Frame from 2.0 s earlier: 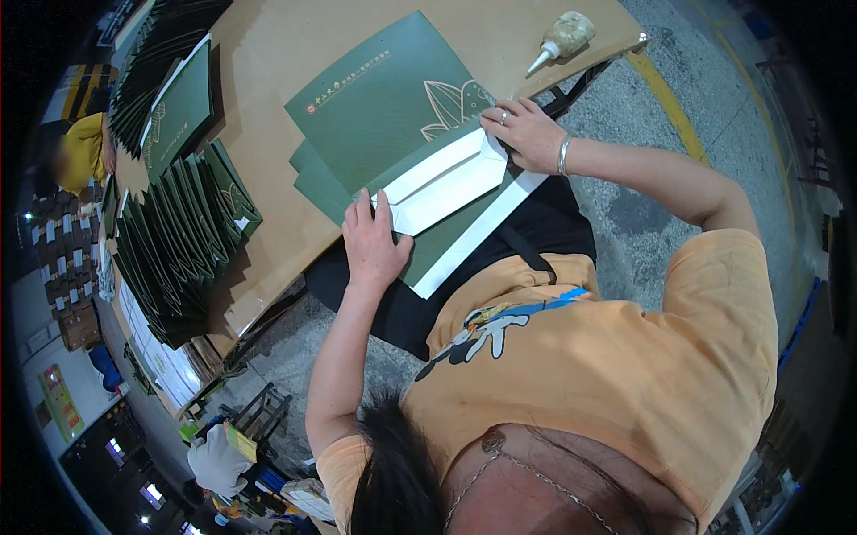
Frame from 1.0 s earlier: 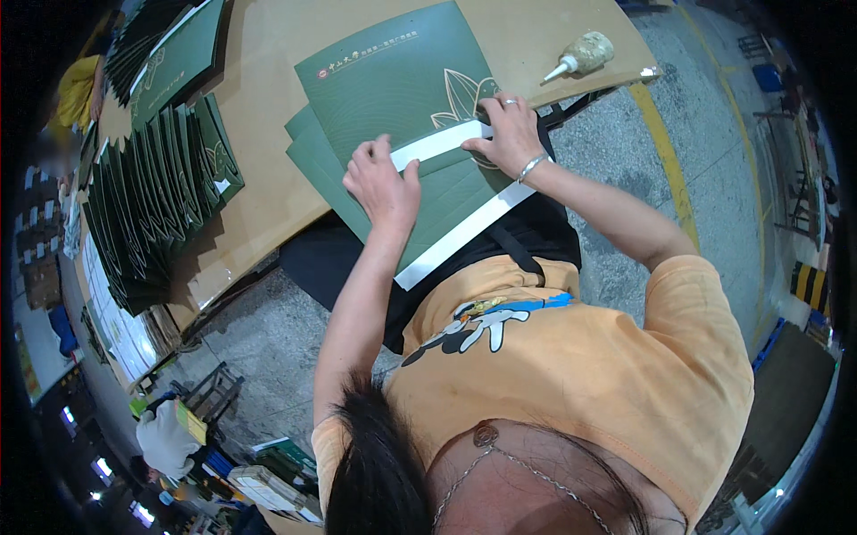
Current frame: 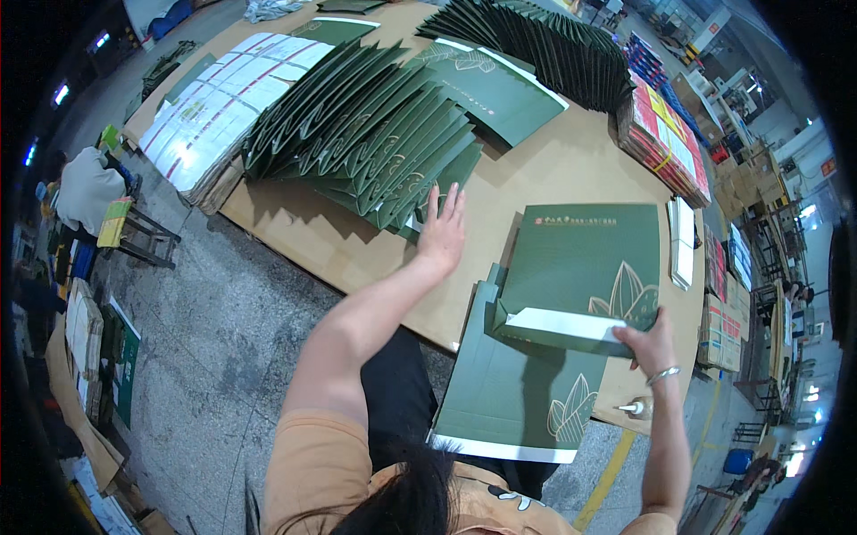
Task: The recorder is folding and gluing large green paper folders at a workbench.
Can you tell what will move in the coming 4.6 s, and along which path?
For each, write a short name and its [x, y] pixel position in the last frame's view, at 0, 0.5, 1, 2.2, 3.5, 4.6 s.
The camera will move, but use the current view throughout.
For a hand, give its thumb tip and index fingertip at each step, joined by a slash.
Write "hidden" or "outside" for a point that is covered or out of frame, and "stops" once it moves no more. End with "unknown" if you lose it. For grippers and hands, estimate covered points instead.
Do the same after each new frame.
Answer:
green paper folder with gold leaf print: [583, 278] [498, 212] [458, 208] stops
green paper folder with gold leaf print: [520, 381] [520, 381] [520, 381] [522, 380] [580, 397] [518, 396]
left hand: [453, 233]/[455, 211] [452, 217]/[447, 208] [325, 402]/[322, 420] [466, 355]/[446, 312] [505, 337]/[502, 325] [510, 334]/[497, 301]
right hand: [615, 330]/[642, 312] [495, 253]/[514, 246] [520, 251]/[521, 253] [493, 307]/[514, 287] [724, 261]/[720, 259] [525, 271]/[521, 261]

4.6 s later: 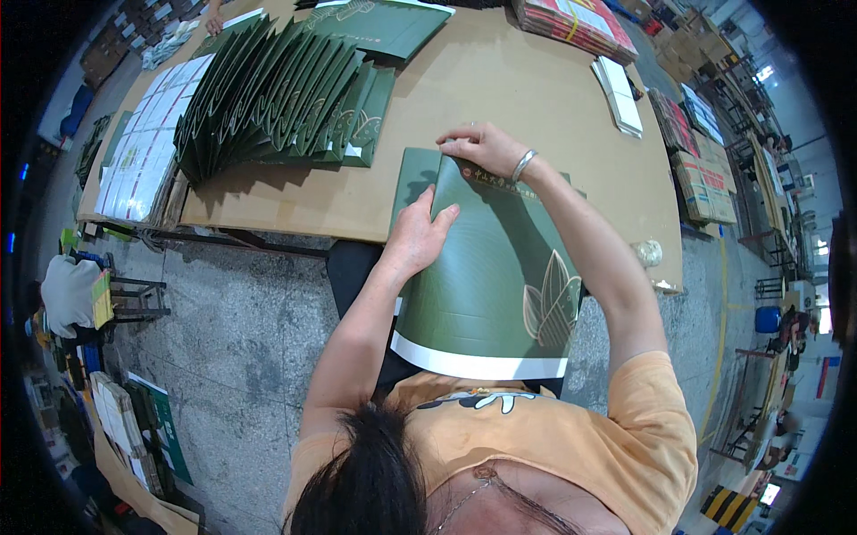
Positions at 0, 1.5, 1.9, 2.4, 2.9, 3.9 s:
green paper folder with gold leaf print: [489, 267] [445, 208] [429, 224] [420, 224] [444, 204] [515, 169]
left hand: [453, 209]/[435, 187] [445, 258]/[427, 254] [436, 273]/[425, 272] [426, 296]/[412, 299] [429, 301]/[414, 305] [472, 208]/[446, 181]
right hand: [443, 147]/[440, 143] [452, 178]/[480, 161] [446, 179]/[479, 164] [444, 180]/[478, 159] [444, 178]/[479, 152] [575, 163]/[583, 168]

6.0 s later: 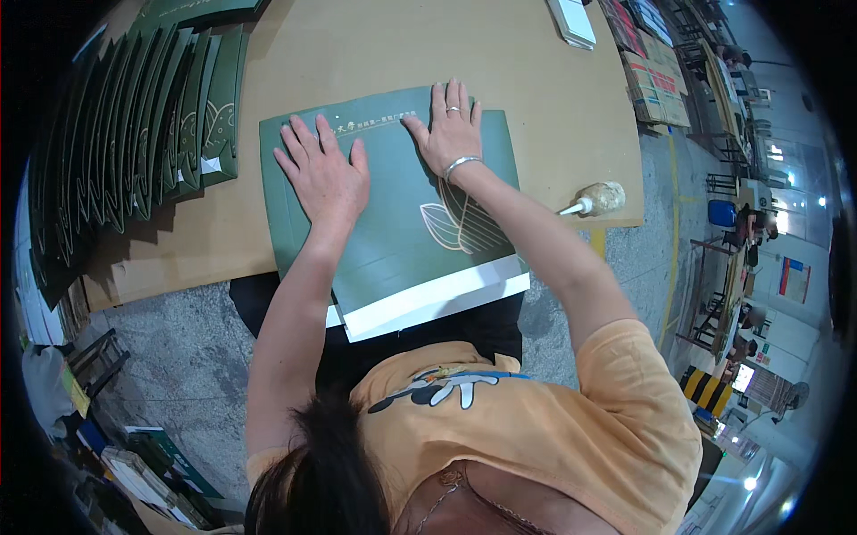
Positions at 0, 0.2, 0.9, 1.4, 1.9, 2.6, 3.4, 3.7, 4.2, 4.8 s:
green paper folder with gold leaf print: [402, 207] [401, 211] [392, 213] [390, 208] [391, 200] [395, 184] [395, 206] [402, 200] [395, 177] [391, 179]
left hand: [355, 142]/[315, 117] [355, 146]/[317, 120] [384, 254]/[361, 213] [334, 284]/[344, 254] [312, 296]/[338, 268] [327, 275]/[329, 246] [330, 290]/[330, 258] [342, 290]/[331, 253] [334, 251]/[307, 212] [411, 234]/[378, 190]
right hand: [408, 115]/[442, 79] [405, 120]/[439, 87] [431, 203]/[453, 162] [462, 192]/[487, 175] [471, 195]/[481, 204] [497, 231]/[479, 212] [493, 246]/[484, 223] [498, 243]/[492, 221] [473, 216]/[490, 205] [422, 214]/[431, 165]

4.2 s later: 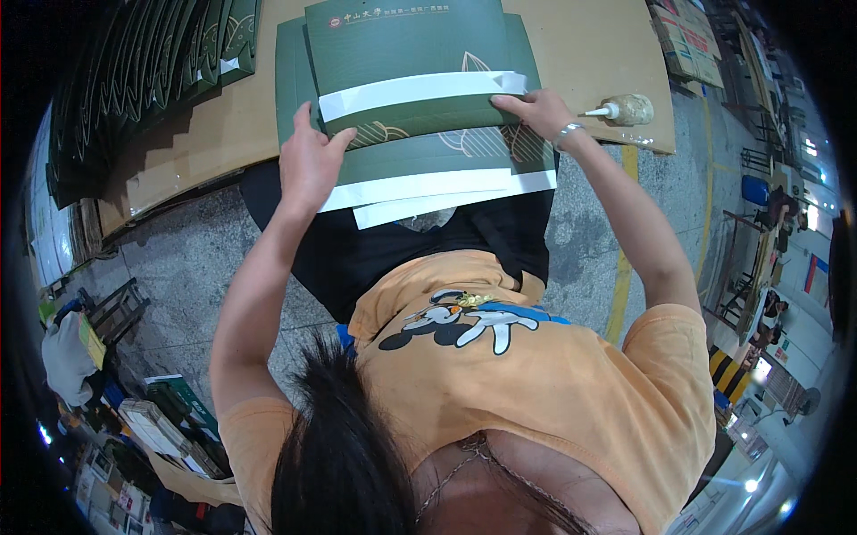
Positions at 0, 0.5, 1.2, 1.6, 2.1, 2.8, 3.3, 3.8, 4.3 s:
green paper folder with gold leaf print: [412, 70] [408, 71] [408, 78] [411, 78] [417, 74] [413, 71] [420, 72] [423, 86] [429, 103]
left hand: [348, 138]/[322, 103] [428, 122]/[394, 80] [395, 132]/[369, 82] [398, 137]/[372, 89] [349, 158]/[319, 159] [309, 145]/[333, 151] [343, 136]/[334, 154] [354, 135]/[334, 148] [331, 149]/[320, 146]
right hand: [495, 111]/[513, 108] [440, 106]/[449, 60] [447, 117]/[449, 70] [449, 121]/[452, 73] [534, 93]/[549, 93] [546, 112]/[526, 118] [504, 117]/[521, 115] [511, 128]/[522, 133] [509, 125]/[521, 122]

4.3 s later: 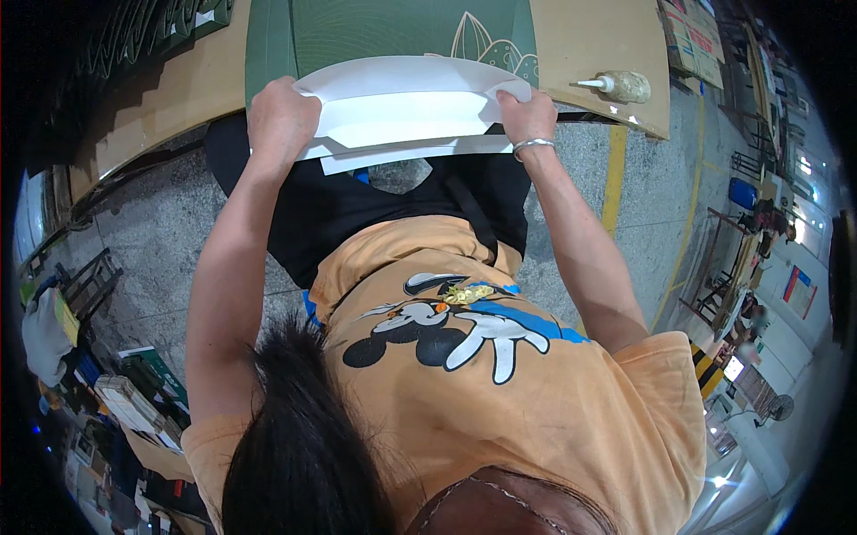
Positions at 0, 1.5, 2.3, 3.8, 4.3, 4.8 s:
green paper folder with gold leaf print: [412, 60] [411, 40] [403, 37] [407, 10] stops
left hand: [303, 103]/[293, 100] [311, 81]/[305, 85] [311, 75]/[294, 68] [266, 29]/[283, 20] [285, 29]/[311, 28] [391, 54]/[336, 24]
right hand: [497, 90]/[510, 89] [501, 73]/[506, 70] [491, 70]/[496, 73] [344, 84]/[310, 61] [345, 83]/[316, 69] [413, 16]/[405, 14]

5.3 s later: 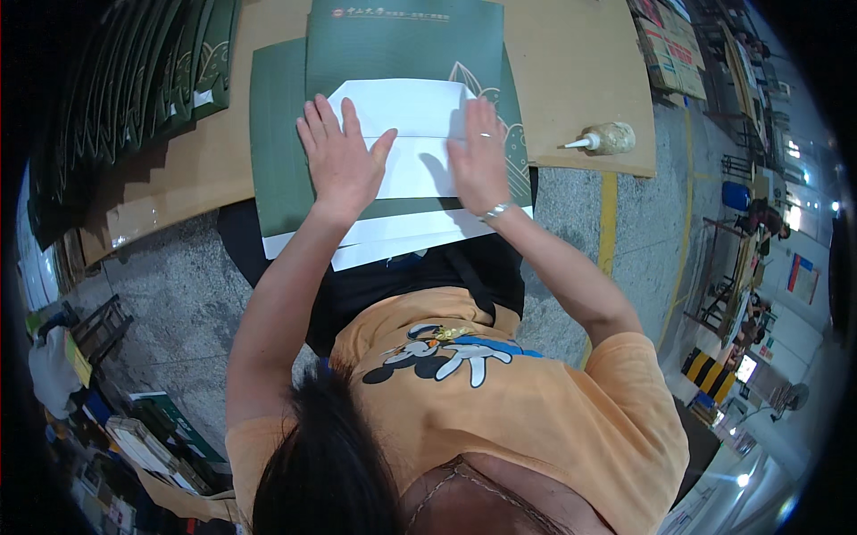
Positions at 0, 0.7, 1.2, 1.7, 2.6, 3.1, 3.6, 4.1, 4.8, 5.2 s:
green paper folder with gold leaf print: [404, 87] [398, 91] [386, 89] [396, 90] [392, 111] [393, 113] [391, 111] [388, 116] [392, 123] [388, 112]
left hand: [386, 133]/[342, 99] [387, 147]/[364, 95] [333, 120]/[326, 84] [309, 116]/[308, 107] [371, 187]/[358, 146] [356, 189]/[353, 147] [357, 183]/[351, 141] [327, 201]/[328, 164] [330, 219]/[331, 196] [329, 187]/[318, 177]
right hand: [444, 140]/[472, 103] [416, 153]/[444, 100] [441, 125]/[446, 93] [469, 105]/[475, 90] [452, 154]/[451, 116] [431, 161]/[437, 119] [428, 160]/[437, 118] [493, 180]/[480, 148] [483, 198]/[472, 167] [462, 168]/[476, 166]

